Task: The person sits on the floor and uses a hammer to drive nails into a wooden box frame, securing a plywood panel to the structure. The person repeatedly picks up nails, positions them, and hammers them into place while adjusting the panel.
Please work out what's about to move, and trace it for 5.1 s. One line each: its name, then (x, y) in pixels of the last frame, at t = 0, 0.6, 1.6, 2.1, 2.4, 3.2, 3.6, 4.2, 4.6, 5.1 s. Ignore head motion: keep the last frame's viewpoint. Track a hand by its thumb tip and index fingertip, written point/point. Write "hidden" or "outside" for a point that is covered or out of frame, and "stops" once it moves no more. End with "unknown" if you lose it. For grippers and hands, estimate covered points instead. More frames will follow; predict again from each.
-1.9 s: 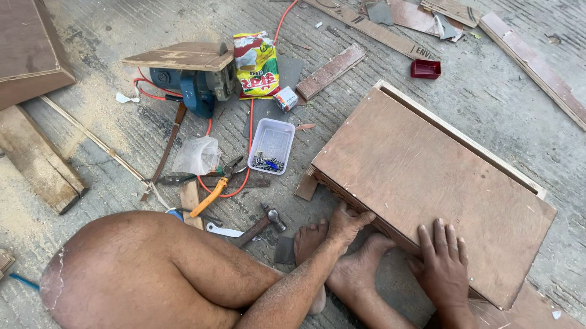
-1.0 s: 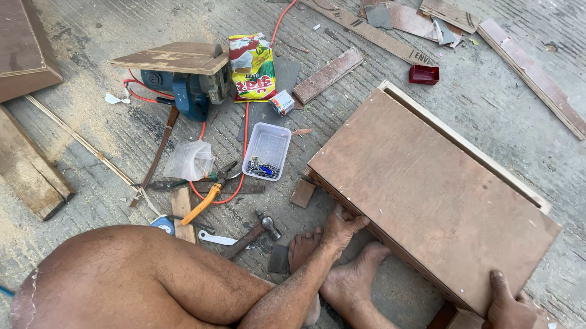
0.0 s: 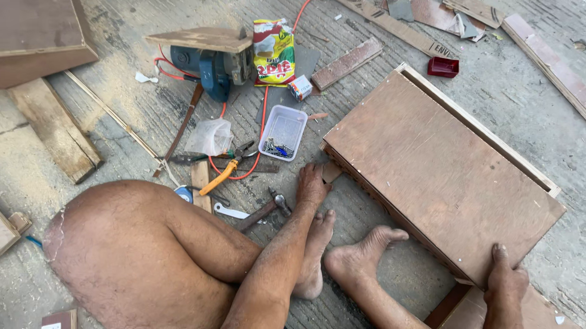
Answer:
wooden box with plywood panel: (444, 174) (449, 173) (456, 189) (457, 188) (453, 183) (452, 176) stops
wooden-handled hammer: (261, 214) (261, 214) (261, 214) (261, 214) (261, 214) (261, 214) (261, 214) (261, 214) (256, 235) (313, 201)
small wooden support block: (331, 172) (342, 174) (353, 171) stops
left hand: (332, 184)/(322, 160) (350, 179)/(334, 162) (354, 167)/(345, 156) (302, 150)/(304, 147) (297, 154)/(298, 151) (365, 167)/(370, 162) (376, 170)/(384, 160) (273, 200)/(280, 180) (268, 241)/(266, 219) (319, 224)/(315, 203)
right hand: (496, 240)/(504, 253) (494, 241)/(538, 252) (373, 192)/(374, 171) (371, 190)/(373, 168) (370, 192)/(371, 170) (369, 173)/(368, 166) (363, 176)/(367, 168) (366, 176)/(371, 171) (367, 179)/(372, 177) (360, 173)/(365, 164)

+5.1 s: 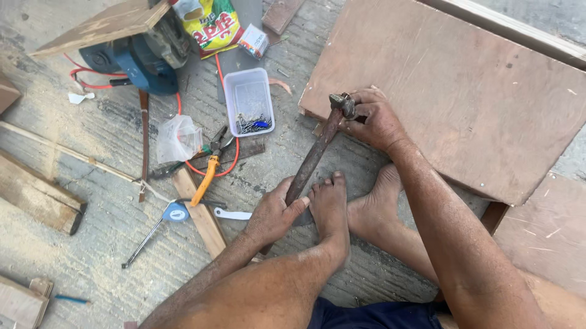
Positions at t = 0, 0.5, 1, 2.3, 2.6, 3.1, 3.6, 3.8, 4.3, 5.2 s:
wooden box with plywood panel: (449, 91) (449, 91) (449, 91) (445, 82) (444, 81) (438, 85) (432, 84) (432, 83) (424, 80) (438, 88)
wooden-handled hammer: (313, 157) (318, 160) (315, 160) (278, 173) (280, 170) (285, 174) (281, 173) (257, 163) (267, 118) (291, 142)
left hand: (308, 200)/(299, 177) (308, 199)/(298, 177) (297, 192)/(292, 175) (282, 190)/(290, 194) (281, 191)/(287, 197) (286, 198)/(280, 190) (279, 198)/(273, 189) (252, 183)/(242, 173) (276, 140)/(270, 122) (281, 170)/(280, 159)
right hand: (340, 125)/(342, 112) (340, 129)/(342, 115) (341, 129)/(345, 121) (504, 148)/(557, 152) (497, 147)/(559, 157) (338, 132)/(352, 83) (362, 141)/(357, 94) (365, 143)/(359, 97) (367, 140)/(358, 100) (356, 139)/(350, 94)

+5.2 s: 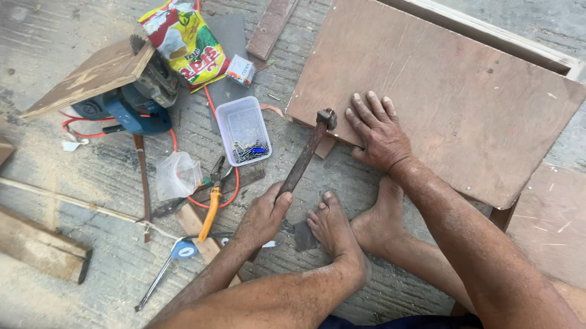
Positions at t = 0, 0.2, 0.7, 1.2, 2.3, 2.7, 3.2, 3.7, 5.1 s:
wooden-handled hammer: (299, 169) (298, 151) (322, 156) (294, 159) (304, 162) (279, 188) (273, 234) stops
left hand: (290, 194)/(286, 182) (273, 196)/(278, 185) (290, 204)/(287, 194) (284, 191)/(286, 198) (287, 201)/(285, 195) (278, 207)/(276, 215) (262, 176)/(257, 180) (253, 145)/(256, 143) (303, 177)/(300, 169)
right hand: (359, 152)/(348, 109) (356, 154)/(347, 108) (357, 155)/(346, 112) (357, 154)/(347, 111) (357, 153)/(347, 112) (360, 144)/(350, 107) (355, 137)/(352, 103) (349, 181)/(350, 154) (316, 200)/(316, 184)

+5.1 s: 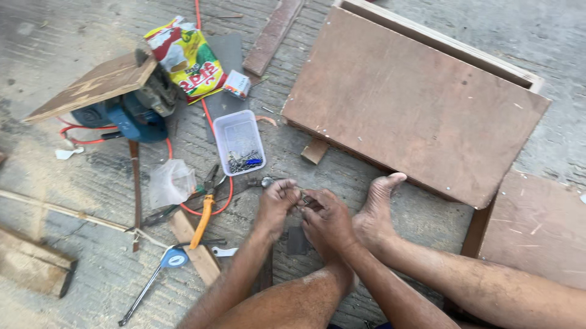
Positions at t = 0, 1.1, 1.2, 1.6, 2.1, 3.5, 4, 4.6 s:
wooden box with plywood panel: (415, 102) (409, 104) (405, 102) (403, 96) (402, 97) (409, 107) stops
wooden-handled hammer: (266, 265) (266, 265) (266, 265) (266, 265) (266, 265) (269, 228) (273, 230) (344, 195)
small wooden support block: (315, 151) (315, 152) (318, 152) (328, 152) (354, 167) stops
small steel nail: (301, 198) hidden hidden hidden hidden (372, 153) (369, 155) hidden
left hand: (295, 188)/(292, 181) (313, 164)/(302, 140) (317, 164)/(305, 141) (326, 158)/(318, 145) (357, 170)/(343, 158) (279, 232)/(261, 214) (280, 243)/(283, 231) (336, 213)/(324, 189)
right hand: (308, 210)/(308, 194) (479, 168)/(481, 173) (470, 175)/(471, 178) (475, 176)/(475, 180) (474, 180)/(475, 185) (373, 152)/(376, 149) (366, 155)/(369, 150) (362, 154)/(368, 149)

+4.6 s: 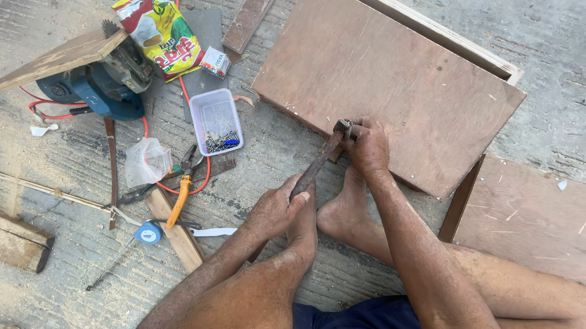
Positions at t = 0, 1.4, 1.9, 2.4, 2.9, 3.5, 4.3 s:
wooden box with plywood panel: (389, 91) (387, 86) (387, 85) (394, 81) (399, 83) (392, 94) (391, 94)
wooden-handled hammer: (309, 176) (347, 165) (280, 203) (247, 227) (234, 179) (214, 157) (212, 82)
left hand: (308, 195)/(300, 172) (301, 182)/(297, 168) (296, 186)/(288, 186) (323, 170)/(315, 123) (322, 123)/(318, 135) (320, 127)/(322, 149) (321, 118)/(308, 138)
right hand: (342, 138)/(348, 133) (370, 152)/(383, 125) (374, 151)/(384, 126) (382, 129)/(393, 103) (383, 65)/(425, 16) (399, 27)/(425, 17) (402, 30)/(425, 20)

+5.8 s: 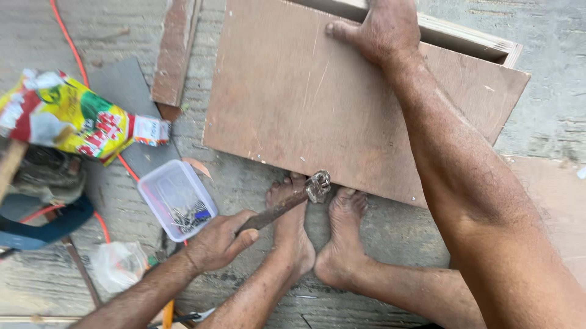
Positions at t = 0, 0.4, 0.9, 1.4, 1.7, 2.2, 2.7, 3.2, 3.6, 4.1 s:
wooden box with plywood panel: (353, 101) (355, 101) (356, 99) (358, 100) (361, 103) (357, 106) (357, 107) (349, 88) (344, 81) (334, 72)
wooden-handled hammer: (267, 217) (252, 223) (235, 247) (192, 294) (257, 216) (220, 278) (251, 196) (209, 271) (205, 278) (200, 286)
left hand: (256, 236)/(256, 223) (246, 249)/(251, 224) (251, 259)/(251, 231) (249, 260)/(248, 235) (255, 239)/(253, 219) (251, 235)/(247, 220) (242, 216)/(231, 210) (291, 168)/(296, 179) (282, 168)/(274, 164) (269, 207)/(252, 187)
right hand: (329, 32)/outside (325, 35)/(365, 10) (326, 35)/(363, 17) (318, 40)/(359, 16) (317, 40)/(356, 17) (316, 38)/(357, 15) (314, 32)/(353, 7) (413, 125)/(461, 98) (417, 154)/(456, 145) (402, 156)/(412, 140)

